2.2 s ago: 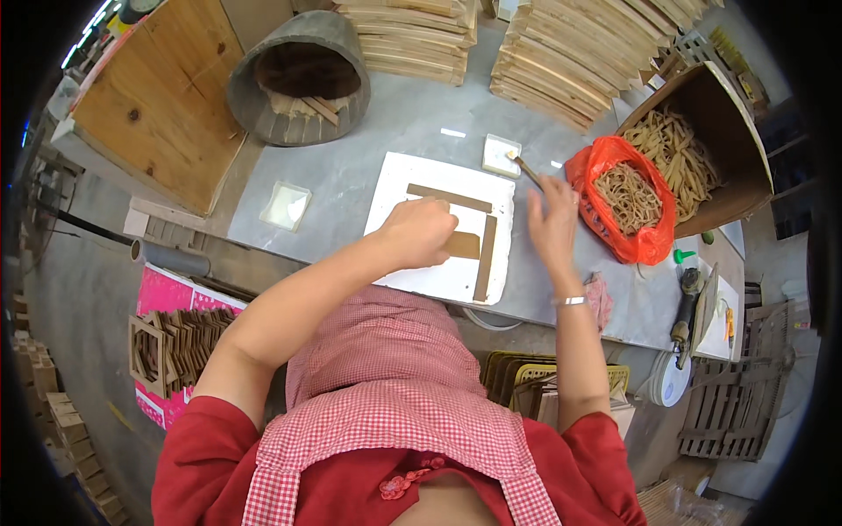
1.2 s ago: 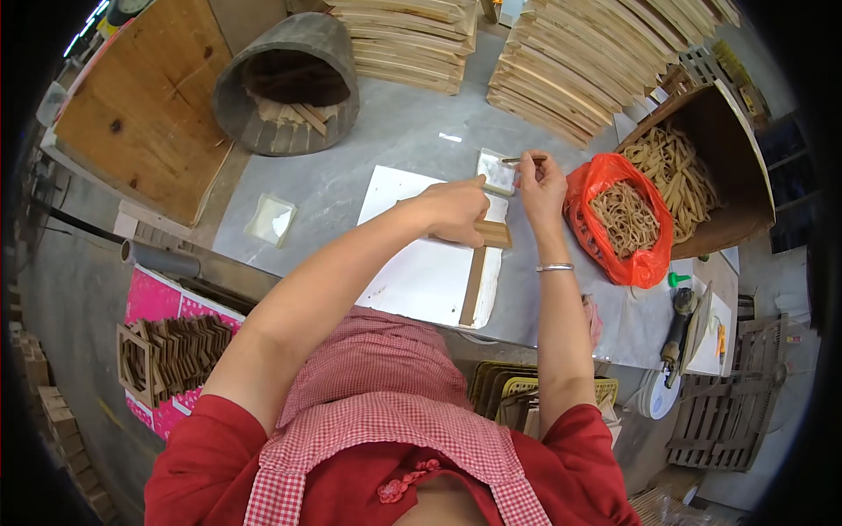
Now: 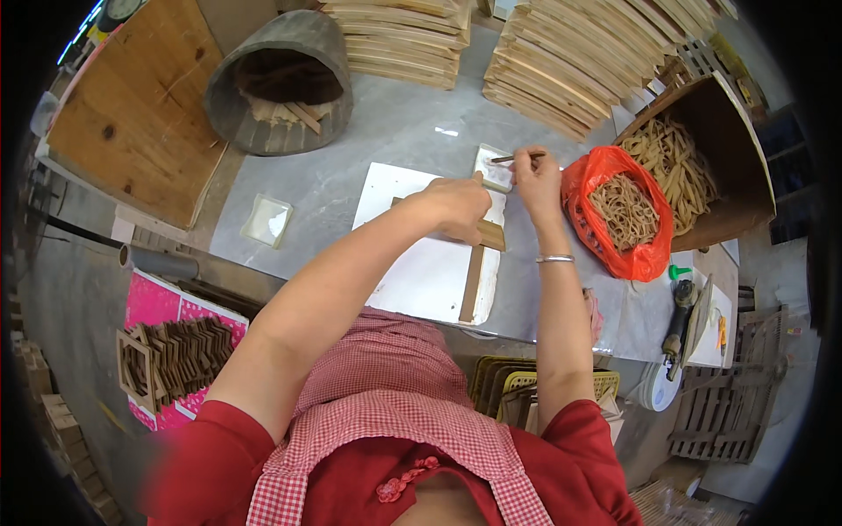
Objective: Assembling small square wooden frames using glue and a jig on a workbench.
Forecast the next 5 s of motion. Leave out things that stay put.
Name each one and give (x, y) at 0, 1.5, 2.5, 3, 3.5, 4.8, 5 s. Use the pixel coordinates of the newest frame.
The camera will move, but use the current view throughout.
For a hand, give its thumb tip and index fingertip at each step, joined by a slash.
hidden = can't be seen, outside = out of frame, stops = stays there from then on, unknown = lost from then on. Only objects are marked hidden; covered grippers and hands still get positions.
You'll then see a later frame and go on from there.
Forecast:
wooden-handled glue brush: (514, 158) (543, 219) (522, 164) (532, 202) (527, 217) (505, 162) (500, 160)
stack of mitred wooden strips: (474, 231) (425, 217) (415, 217) (425, 208) (425, 228) (404, 226) (408, 231)
left hand: (467, 239)/(463, 227) (427, 240)/(430, 202) (421, 235)/(415, 205) (425, 231)/(421, 198) (427, 249)/(427, 210) (403, 237)/(409, 208) (403, 238)/(411, 213)
right hand: (518, 150)/(514, 158) (563, 207)/(546, 207) (522, 146)/(525, 167) (554, 186)/(535, 192) (555, 197)/(537, 198) (511, 149)/(509, 159) (494, 148)/(498, 161)

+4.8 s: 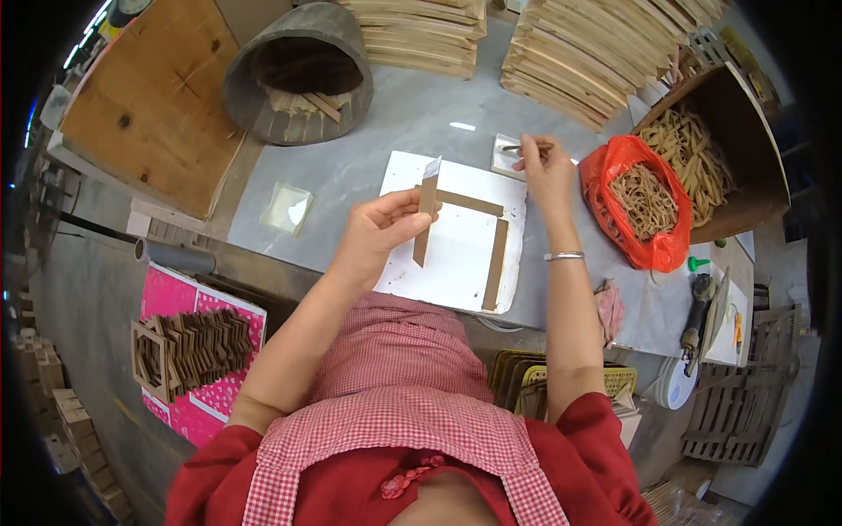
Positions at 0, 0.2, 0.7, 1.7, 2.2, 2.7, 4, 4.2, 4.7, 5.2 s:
wooden-handled glue brush: (525, 149) (520, 148) (543, 147) (539, 181) (479, 203) (502, 201) (475, 227) (511, 218) (492, 204) (496, 245)
stack of mitred wooden strips: (426, 212) (430, 217) (437, 200) (405, 166) (400, 170) (394, 173) (398, 180) (399, 185) stops
left hand: (426, 222)/(431, 194) (425, 224)/(433, 199) (423, 191)/(443, 194) (382, 154)/(401, 161) (378, 154)/(400, 161) (372, 159)/(388, 167) (376, 164)/(398, 173) (374, 168)/(395, 176) (379, 175)/(402, 183) (376, 172)/(389, 181)
right hand: (530, 137)/(529, 147) (513, 136)/(518, 149) (553, 130)/(542, 149) (554, 179)/(552, 169) (484, 208)/(477, 197) (499, 211)/(494, 199) (482, 231)/(473, 218) (516, 217)/(517, 201) (492, 215)/(485, 201) (488, 248)/(490, 237)

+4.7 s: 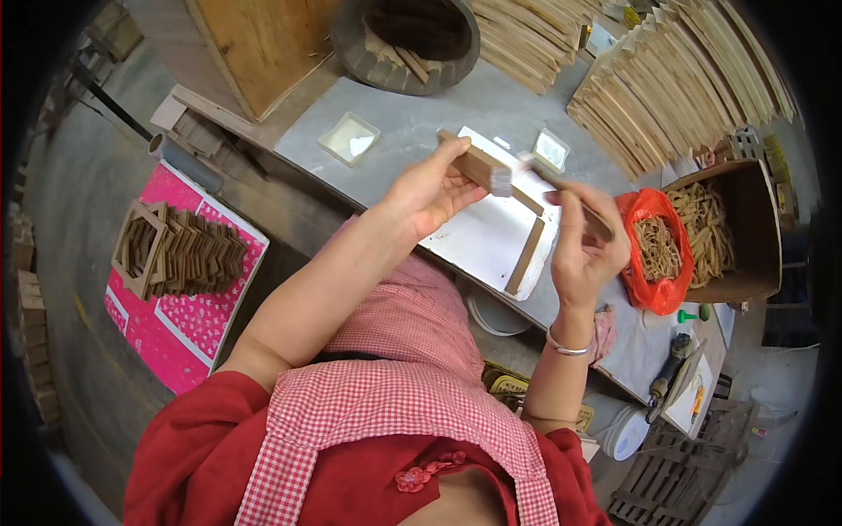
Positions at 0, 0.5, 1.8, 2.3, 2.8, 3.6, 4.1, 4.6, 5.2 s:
wooden-handled glue brush: (566, 192) (552, 230) (600, 202) (569, 193) (609, 192) (577, 186) stops
stack of mitred wooden strips: (475, 163) (468, 159) (461, 168) (471, 179) (471, 179) (340, 116) (354, 133) stops
left hand: (463, 138)/(473, 155) (459, 135)/(458, 150) (457, 145)/(458, 162) (480, 197)/(475, 166) (467, 197)/(470, 166) (343, 132)/(332, 108) (359, 145)/(347, 127) (356, 148)/(343, 120) (355, 163)/(347, 135)
right hand: (563, 201)/(561, 188) (545, 231)/(549, 222) (608, 200)/(599, 193) (595, 185)/(579, 181) (621, 187)/(614, 181) (575, 193)/(579, 183) (572, 194)/(575, 184) (442, 113)/(444, 97) (440, 101)/(443, 91)

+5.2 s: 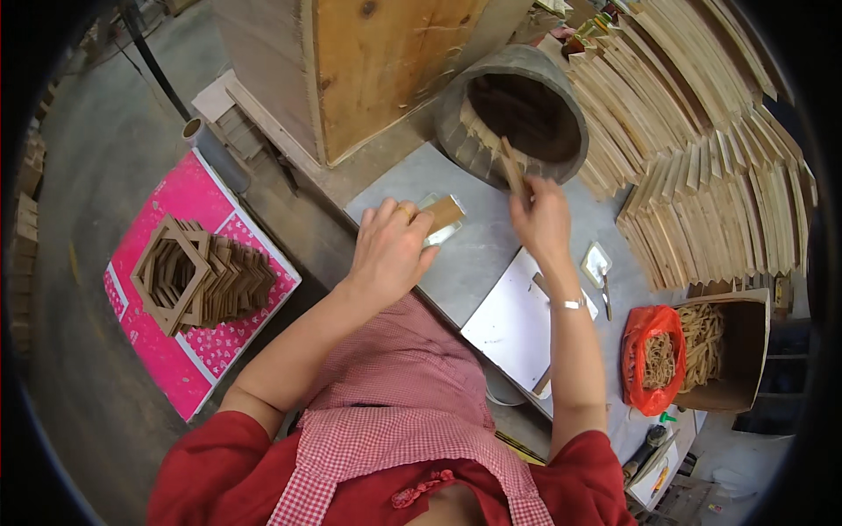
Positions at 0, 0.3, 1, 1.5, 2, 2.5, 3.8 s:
stack of mitred wooden strips: (432, 218) (431, 216) (433, 213) (436, 215) (417, 209) stops
mitred wooden strip: (512, 175) (512, 245) (512, 245) (512, 245) (512, 245) (512, 245) (565, 307)
mitred wooden strip: (518, 172) (513, 220) stops
pair of mitred wooden strips: hidden hidden (503, 154) (497, 218) stops
left hand: (430, 250)/(430, 219) (426, 239)/(427, 223) (425, 228)/(428, 224) (427, 230)/(425, 219) (523, 355)/(515, 342) (522, 298)/(520, 291) (523, 318)/(520, 294)
right hand: (519, 199)/(524, 188) (516, 205)/(527, 197) (528, 174)/(529, 163) (505, 251)/(516, 245) (529, 332)/(533, 339) (535, 339)/(541, 350) (575, 318)/(578, 312)

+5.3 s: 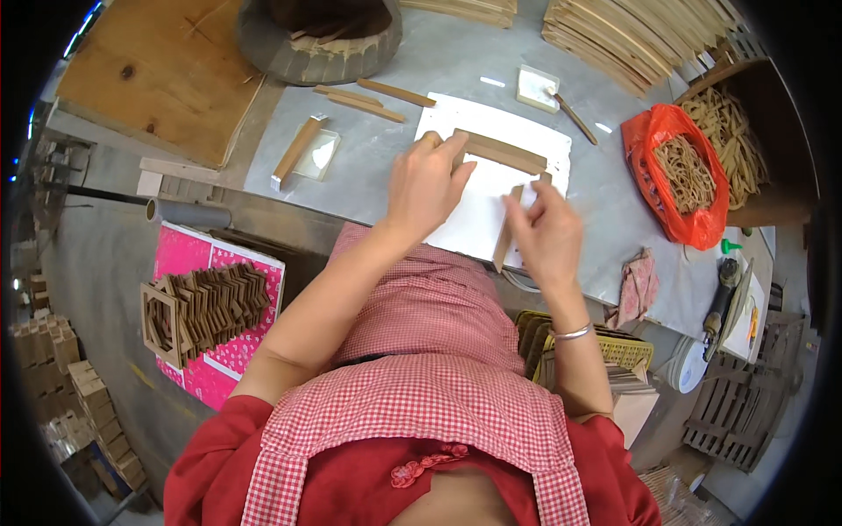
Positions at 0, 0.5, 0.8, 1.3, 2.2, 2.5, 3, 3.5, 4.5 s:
glue-tipped wooden strip: (508, 229) (533, 208) stops
mitred wooden strip: (396, 92) (396, 92) (396, 92) (391, 92) (480, 240) (466, 239) (477, 236) stops
left hand: (468, 166)/(461, 137) (467, 158)/(467, 142) (467, 158)/(465, 141) (421, 98)/(425, 87) (435, 229)/(433, 178) (425, 236)/(439, 167) (425, 231)/(447, 150) (429, 234)/(464, 143) (444, 226)/(449, 138)
right hand: (510, 205)/(531, 192) (528, 206)/(541, 191) (528, 200)/(540, 185) (534, 208)/(551, 191) (504, 247)/(505, 238) (490, 246)/(491, 242) (522, 257)/(544, 177) (525, 256)/(548, 167) (707, 181)/(708, 174)

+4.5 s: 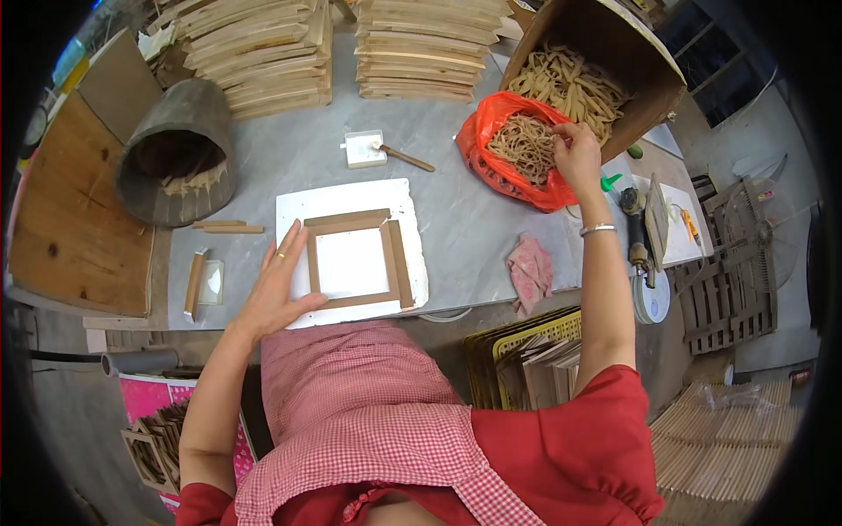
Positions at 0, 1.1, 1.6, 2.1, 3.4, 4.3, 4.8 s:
tan rubber band: hidden (546, 123) (483, 135) (317, 277) (337, 297) (359, 289) (362, 254)
left hand: (328, 303)/(304, 228) (319, 282)/(305, 230) (328, 256)/(305, 208) (262, 269)/(277, 269) (316, 315)/(314, 315) (318, 316)/(326, 304) (317, 314)/(325, 303)
right hand: (559, 139)/(557, 132) (538, 126)/(547, 124) (468, 137)/(468, 136) (347, 279)/(353, 278) (361, 292)/(371, 287) (405, 297)/(410, 294) (424, 229)/(418, 217)

